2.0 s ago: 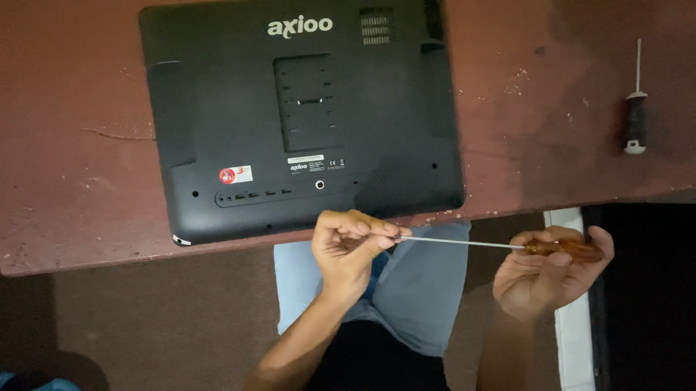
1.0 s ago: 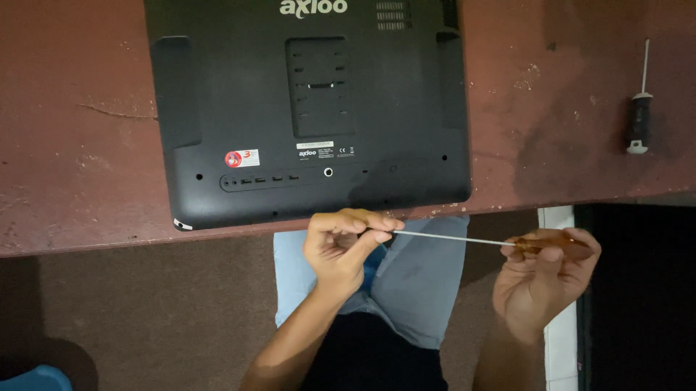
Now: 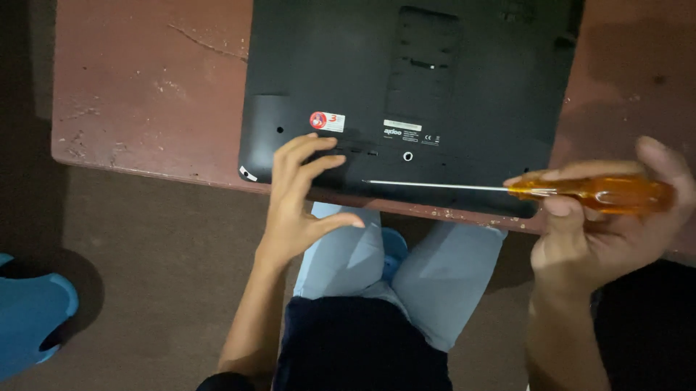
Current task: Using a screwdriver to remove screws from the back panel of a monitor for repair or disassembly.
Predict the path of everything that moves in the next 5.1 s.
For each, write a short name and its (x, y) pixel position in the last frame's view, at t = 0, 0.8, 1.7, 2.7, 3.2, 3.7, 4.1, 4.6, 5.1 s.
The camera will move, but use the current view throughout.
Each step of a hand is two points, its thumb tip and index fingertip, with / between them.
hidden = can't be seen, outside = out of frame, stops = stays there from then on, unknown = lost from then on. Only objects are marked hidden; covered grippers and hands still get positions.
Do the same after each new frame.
orange-handled screwdriver: (527, 190) (467, 161) (428, 172) (384, 190) (383, 208) (408, 213) (388, 206) (365, 191) (386, 201)
left hand: (367, 223)/(342, 159) (375, 221)/(367, 181) (364, 197)/(356, 181) (360, 195)/(354, 181) (359, 196)/(354, 185) (354, 197)/(306, 156) (350, 193)/(302, 162) stops
right hand: (564, 185)/(643, 151) (453, 162)/(545, 96) (403, 182)/(465, 128) (358, 210)/(386, 158) (353, 227)/(382, 176) (393, 238)/(429, 185) (369, 226)/(396, 182) (333, 215)/(353, 182) (372, 215)/(374, 194)

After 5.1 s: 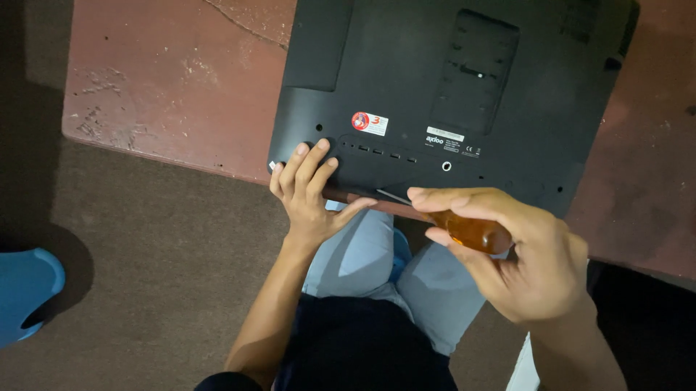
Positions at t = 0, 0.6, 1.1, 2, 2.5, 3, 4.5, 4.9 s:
orange-handled screwdriver: (448, 220) (431, 243) (434, 226) (428, 241) (441, 260) (418, 233) (423, 249) (422, 246)
left hand: (378, 197)/(333, 162) (378, 200)/(334, 163) (378, 199)/(335, 165) (365, 212)/(320, 187) stops
right hand: (432, 234)/(434, 212) (439, 248)/(420, 231) (437, 243)/(439, 200) (425, 264)/(432, 236) (447, 245)/(431, 233) (404, 264)/(416, 238) (425, 252)/(416, 249) (398, 264)/(430, 259)

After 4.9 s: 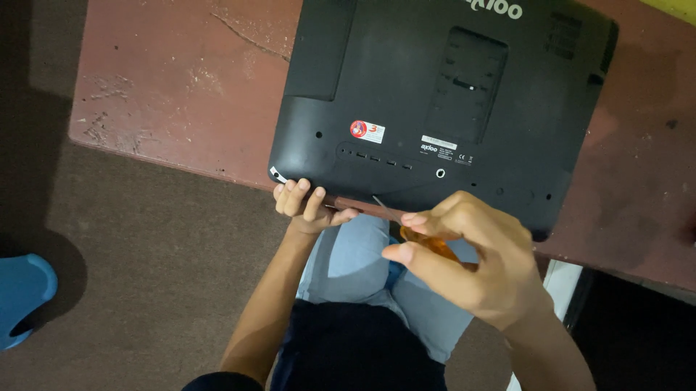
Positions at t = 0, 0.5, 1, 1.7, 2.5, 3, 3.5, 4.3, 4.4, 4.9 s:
orange-handled screwdriver: (415, 236) (419, 233) (414, 216) (421, 214) (422, 225) (422, 217) (418, 219) (444, 232) (434, 221) (430, 227)
right hand: (393, 253)/(423, 247) (421, 244)/(411, 231) (418, 239)/(421, 220) (425, 234)/(430, 212) (423, 239)/(410, 196) (400, 225)/(426, 209) (415, 238)/(413, 197) (423, 243)/(449, 223) (422, 227)/(432, 217) (430, 232)/(414, 224)

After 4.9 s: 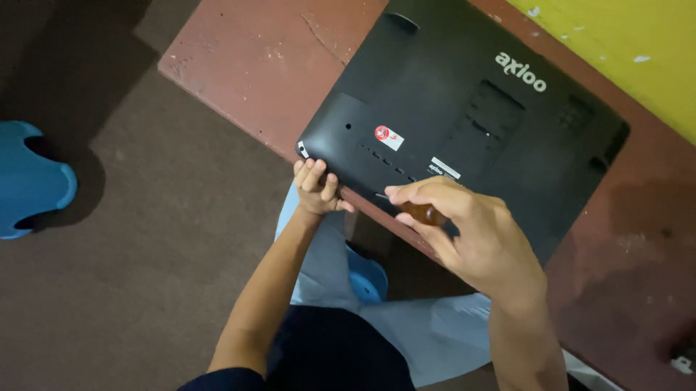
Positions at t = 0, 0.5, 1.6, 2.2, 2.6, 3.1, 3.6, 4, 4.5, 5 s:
orange-handled screwdriver: (413, 209) (408, 200) (425, 202) (409, 186) (409, 203) (407, 209) (434, 216) (646, 355) outside outside
left hand: (354, 210)/(333, 175) (357, 213)/(335, 177) (360, 215)/(338, 179) (361, 215)/(339, 180) (361, 216)/(340, 181) (361, 215)/(340, 180) (359, 211)/(340, 176) (348, 210)/(325, 175) (539, 307)/(579, 243) (577, 315)/(577, 245)
right hand: (413, 215)/(401, 199) (411, 214)/(412, 175) (417, 209)/(443, 197) (418, 200)/(420, 169) (391, 214)/(421, 195) (390, 212)/(403, 204) (414, 223)/(442, 202) outside outside outside

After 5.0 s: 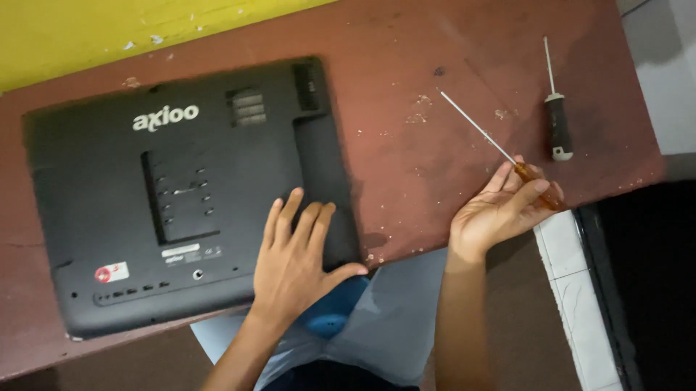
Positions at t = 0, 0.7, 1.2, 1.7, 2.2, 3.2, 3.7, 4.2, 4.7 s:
orange-handled screwdriver: (515, 165) (522, 161) (517, 159) (516, 155) (516, 151) (427, 28) (414, 46) stops
left hand: (371, 270)/(328, 207) (415, 91)/(431, 67) (410, 88)/(415, 70) (413, 73)/(412, 67) (395, 48)/(398, 53) (254, 70)/(243, 68) (261, 74)/(237, 68) (265, 78)/(240, 73) (267, 77)/(243, 73)
right hand: (542, 182)/(541, 187) (551, 186)/(561, 186) (545, 181)/(555, 181) (543, 173)/(550, 176) (543, 167)/(546, 176) (469, 15)/outside (454, 27)/(466, 7) (449, 26)/(459, 9) (452, 27)/(461, 11)

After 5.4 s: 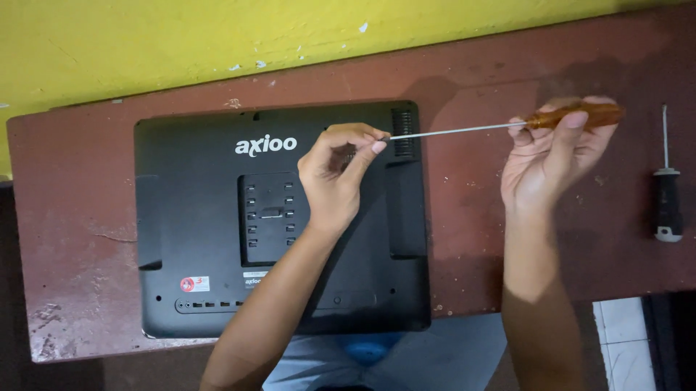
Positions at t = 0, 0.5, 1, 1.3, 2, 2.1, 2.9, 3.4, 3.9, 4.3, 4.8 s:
orange-handled screwdriver: (524, 124) (519, 121) (579, 115) (543, 147) (515, 168) (514, 168) (497, 189) (472, 205) stops
small black screw: (385, 139) (385, 146) (430, 174) hidden hidden hidden hidden hidden hidden hidden hidden
left hand: (380, 145)/(368, 144) (409, 172)/(365, 117) (425, 176)/(435, 172) (436, 193)/(437, 191) (431, 201)/(431, 201) (431, 203)/(431, 201) (426, 204)/(427, 202) (419, 205)/(425, 205) (440, 207)/(431, 209) (423, 195)/(422, 209) (430, 208)/(460, 189)
right hand: (575, 115)/(587, 103) (570, 106)/(570, 97) (656, 84)/(631, 86) (533, 155)/(633, 69) (486, 185)/(553, 114) (487, 185)/(548, 116) (463, 211)/(528, 145) (450, 217)/(497, 178) (430, 218)/(503, 176) (444, 222)/(485, 197) (443, 212)/(500, 188)

